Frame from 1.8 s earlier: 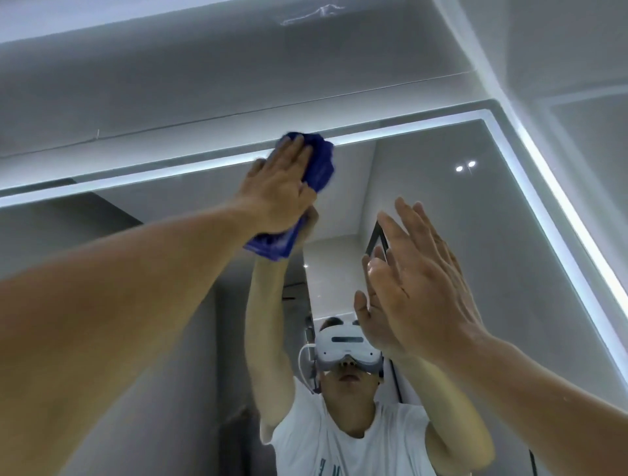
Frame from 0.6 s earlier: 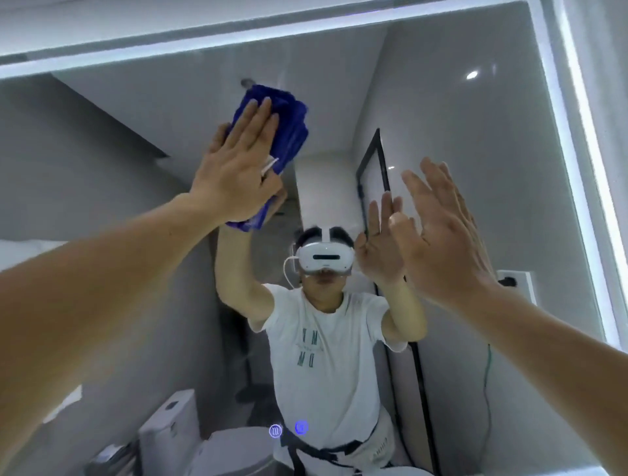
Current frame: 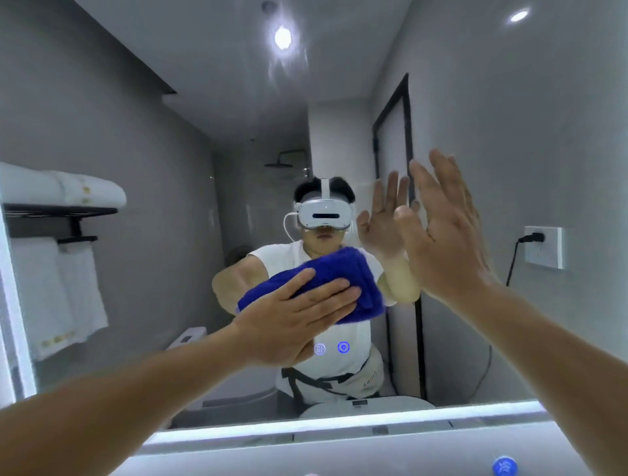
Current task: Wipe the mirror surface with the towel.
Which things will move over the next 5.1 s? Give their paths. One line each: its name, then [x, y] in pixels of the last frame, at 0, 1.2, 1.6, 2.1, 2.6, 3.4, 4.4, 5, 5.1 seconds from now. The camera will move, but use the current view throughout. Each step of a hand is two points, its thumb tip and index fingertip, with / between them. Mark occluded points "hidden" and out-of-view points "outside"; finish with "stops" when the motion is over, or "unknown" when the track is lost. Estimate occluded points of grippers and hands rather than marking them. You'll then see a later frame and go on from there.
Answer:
blue towel: [319, 292] [290, 287] [268, 208] [215, 304] [253, 408] [385, 388] [167, 372] [228, 396] [224, 393]
left hand: [314, 330]/[348, 294] [300, 309]/[319, 272] [290, 234]/[289, 188] [235, 334]/[243, 298] [252, 434]/[289, 417] [409, 422]/[424, 382] [188, 397]/[171, 362] [246, 428]/[243, 387] [241, 424]/[241, 383]
right hand: [405, 205]/[416, 159] [407, 241]/[412, 193] [405, 243]/[415, 198] [342, 275]/[353, 223] [354, 293]/[365, 246] [444, 315]/[450, 271] [329, 327]/[342, 282] [285, 331]/[296, 282] [281, 333]/[288, 280]

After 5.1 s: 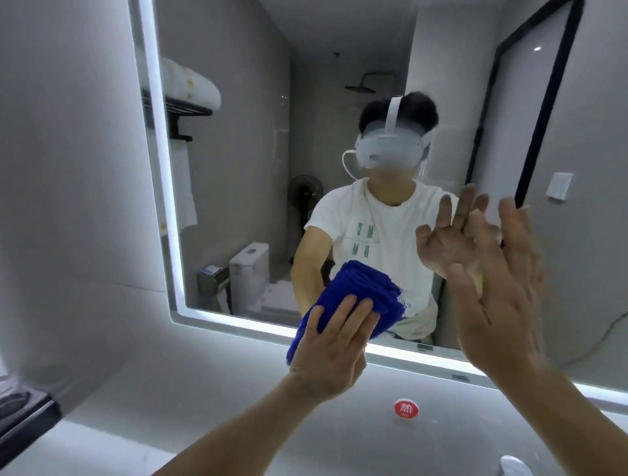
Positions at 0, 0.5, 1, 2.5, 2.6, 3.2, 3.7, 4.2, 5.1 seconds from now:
blue towel: [346, 308] [286, 294] [185, 272] [218, 222] [185, 185] [202, 256] [172, 103] [226, 284] [167, 210]
left hand: [358, 339]/[369, 303] [300, 318]/[289, 274] [194, 277]/[173, 250] [229, 244]/[234, 202] [196, 192]/[184, 150] [221, 276]/[206, 236] [186, 100]/[156, 45] [232, 318]/[244, 284] [174, 206]/[155, 178]
right hand: [461, 263]/[479, 206] [411, 261]/[426, 207] [349, 252]/[366, 200] [382, 255]/[399, 197] [371, 247]/[390, 190] [260, 250]/[278, 198] [246, 225]/[258, 171] [242, 254]/[259, 209] [245, 248]/[258, 199]

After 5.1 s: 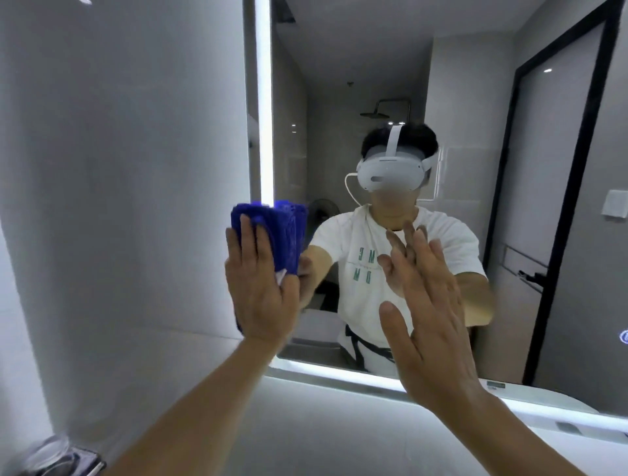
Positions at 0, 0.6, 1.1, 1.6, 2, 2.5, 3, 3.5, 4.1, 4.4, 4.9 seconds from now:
blue towel: [269, 253] [283, 125] [356, 185] [617, 178] outside [316, 106] [395, 89] outside [388, 28] [269, 106] [288, 184]
left hand: [279, 249]/[255, 219] [297, 125]/[272, 79] [381, 196]/[361, 145] outside outside [327, 105]/[306, 52] [427, 77]/[395, 30] outside [403, 34]/outside [278, 101]/[246, 50] [313, 171]/[287, 141]
right hand: [391, 299]/[396, 242] [407, 285]/[414, 231] [478, 223]/[496, 161] outside outside [574, 173]/[600, 104] outside outside outside [581, 176]/[603, 102] [496, 202]/[513, 137]

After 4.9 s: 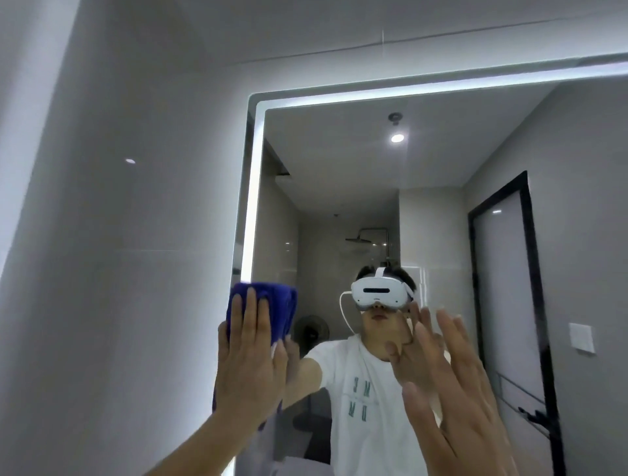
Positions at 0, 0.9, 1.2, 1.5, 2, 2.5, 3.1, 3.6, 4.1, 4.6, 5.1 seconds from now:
blue towel: [258, 339] [553, 223] [539, 212] [413, 190] [339, 191] [338, 197] [344, 179] [251, 118] [402, 138] [396, 171] [304, 221]
left hand: [279, 329]/[261, 300] [601, 239]/[598, 190] [578, 226]/[581, 175] [438, 189]/[429, 143] [369, 177]/[359, 140] [363, 175]/[365, 131] [341, 201]/[345, 161] [264, 113]/[243, 83] [414, 140]/[421, 102] [400, 185]/[403, 142] [320, 230]/[304, 198]
right hand: [409, 380]/[420, 322] outside [620, 217]/outside [534, 206]/[547, 157] [559, 211]/[567, 155] outside [443, 232]/[445, 189] [368, 162]/[372, 113] [473, 167]/[476, 108] [521, 155]/[528, 105] [458, 166]/[458, 111]

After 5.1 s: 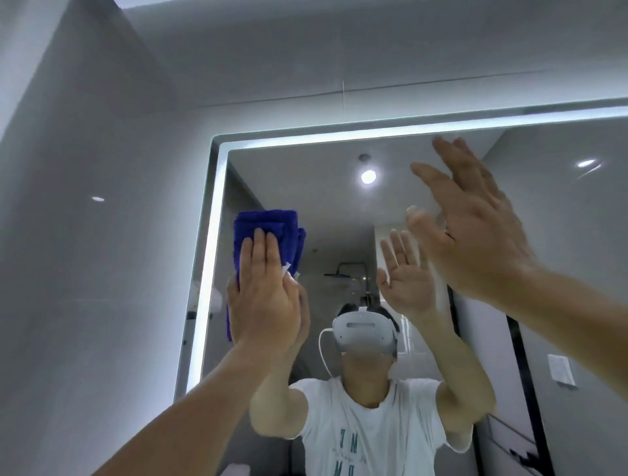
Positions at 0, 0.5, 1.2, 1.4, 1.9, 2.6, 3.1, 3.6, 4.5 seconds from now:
blue towel: [266, 263] [476, 251] [200, 286] [201, 298] [217, 276] [180, 286] [220, 286] [359, 266] [349, 184]
left hand: [283, 273]/[266, 239] [496, 286]/[507, 238] [211, 299]/[192, 261] [221, 308]/[202, 278] [247, 258]/[225, 240] [191, 286]/[172, 251] [228, 283]/[206, 245] [377, 273]/[350, 225] [358, 168]/[337, 135]
right hand: [414, 207]/[410, 154] [541, 230]/[536, 187] [304, 251]/[311, 202] [329, 259]/[332, 207] [511, 254]/[505, 204] [278, 267]/[282, 217] [311, 279]/[312, 233] [425, 282]/[416, 236] [550, 210]/[539, 164]

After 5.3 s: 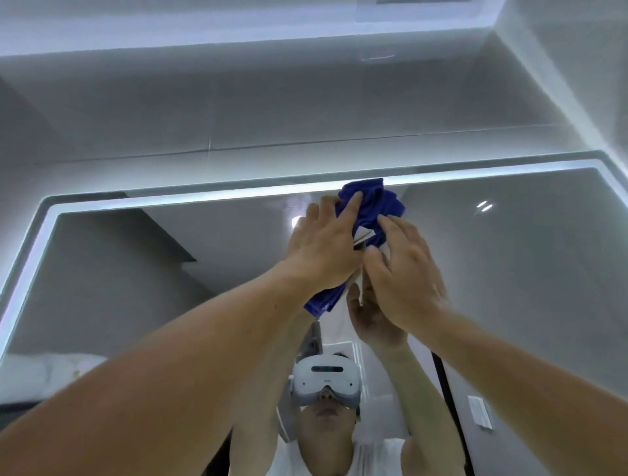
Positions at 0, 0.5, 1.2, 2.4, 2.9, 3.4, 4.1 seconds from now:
blue towel: [355, 236] [328, 251] [306, 203] [313, 204] [306, 214] [209, 249] [202, 213]
left hand: [364, 241]/[353, 189] [320, 247]/[328, 200] [181, 223]/[196, 180] [160, 227]/[174, 181] [128, 262]/[130, 222] [32, 251]/[55, 208] [80, 287]/[78, 251]
right hand: [370, 244]/[378, 212] [344, 216]/[351, 214] [292, 195]/[301, 160] [297, 191]/[308, 156] [296, 199]/[300, 164] [213, 250]/[196, 215] [186, 207]/[193, 168]

